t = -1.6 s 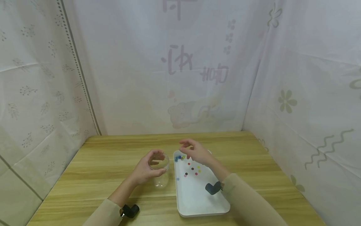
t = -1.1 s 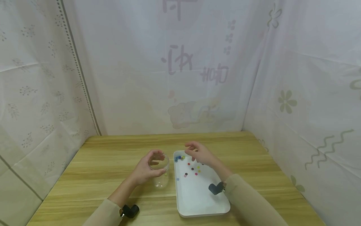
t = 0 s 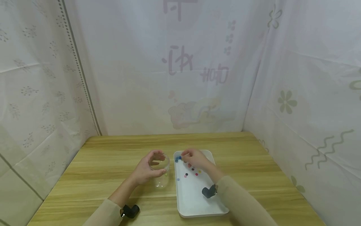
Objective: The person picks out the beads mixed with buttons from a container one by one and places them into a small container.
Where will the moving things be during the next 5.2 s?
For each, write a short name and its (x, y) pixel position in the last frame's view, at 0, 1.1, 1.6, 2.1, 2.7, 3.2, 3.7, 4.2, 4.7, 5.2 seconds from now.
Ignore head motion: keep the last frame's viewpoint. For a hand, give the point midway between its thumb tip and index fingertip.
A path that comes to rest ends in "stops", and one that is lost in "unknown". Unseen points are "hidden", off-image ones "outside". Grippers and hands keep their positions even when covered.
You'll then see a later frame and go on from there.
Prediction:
small amber bead: hidden hidden (181, 161) (177, 164) (176, 165) (176, 167) (177, 165) (179, 161) (180, 157) (181, 154)
right hand: (188, 158) (187, 162) (187, 163) (186, 164) (184, 167) (182, 168) (183, 167) (185, 163) (186, 158) (188, 156)

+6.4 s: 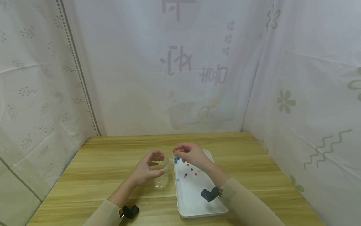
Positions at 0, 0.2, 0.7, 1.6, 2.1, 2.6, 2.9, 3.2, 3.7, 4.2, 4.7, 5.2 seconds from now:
small amber bead: (174, 151) (170, 151) (163, 153) (159, 154) (158, 154) hidden hidden hidden hidden hidden hidden hidden
right hand: (180, 154) (176, 153) (169, 154) (164, 156) (164, 155) (169, 146) (174, 145) (184, 146) (189, 151) (189, 153) (190, 151) (185, 159)

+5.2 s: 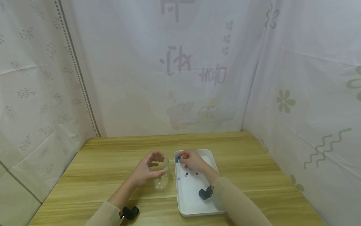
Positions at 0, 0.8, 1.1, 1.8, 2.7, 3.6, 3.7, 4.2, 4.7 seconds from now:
small blue-gray bead: (177, 161) (177, 163) (177, 164) (177, 163) (179, 159) (179, 154) (179, 153) (177, 152) (169, 152)
right hand: (185, 159) (184, 164) (184, 165) (183, 165) (184, 161) (185, 156) (185, 155) (183, 154) (174, 154)

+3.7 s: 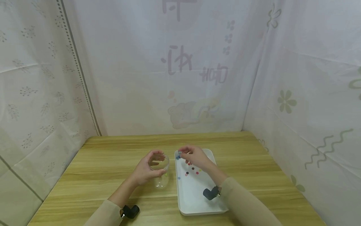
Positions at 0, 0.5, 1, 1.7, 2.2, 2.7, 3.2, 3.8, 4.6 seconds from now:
small blue-gray bead: (179, 153) (177, 151) (170, 151) (162, 154) (159, 154) (159, 169) (158, 185) stops
right hand: (186, 154) (183, 153) (175, 153) (167, 155) (165, 155) (166, 149) (174, 145) (185, 145) (186, 153)

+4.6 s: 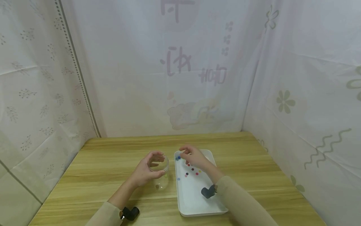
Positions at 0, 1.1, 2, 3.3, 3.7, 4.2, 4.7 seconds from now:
right hand: (186, 154) (183, 160) (184, 165) (184, 164) (184, 160) (184, 157) (183, 154)

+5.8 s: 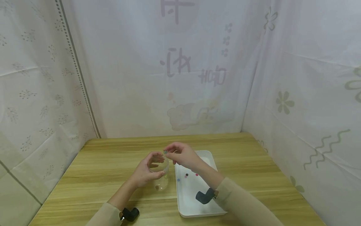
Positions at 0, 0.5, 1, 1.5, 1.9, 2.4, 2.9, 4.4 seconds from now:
right hand: (171, 154) (166, 155) (165, 156) (168, 149) (175, 145) (183, 145) (188, 146) (186, 158)

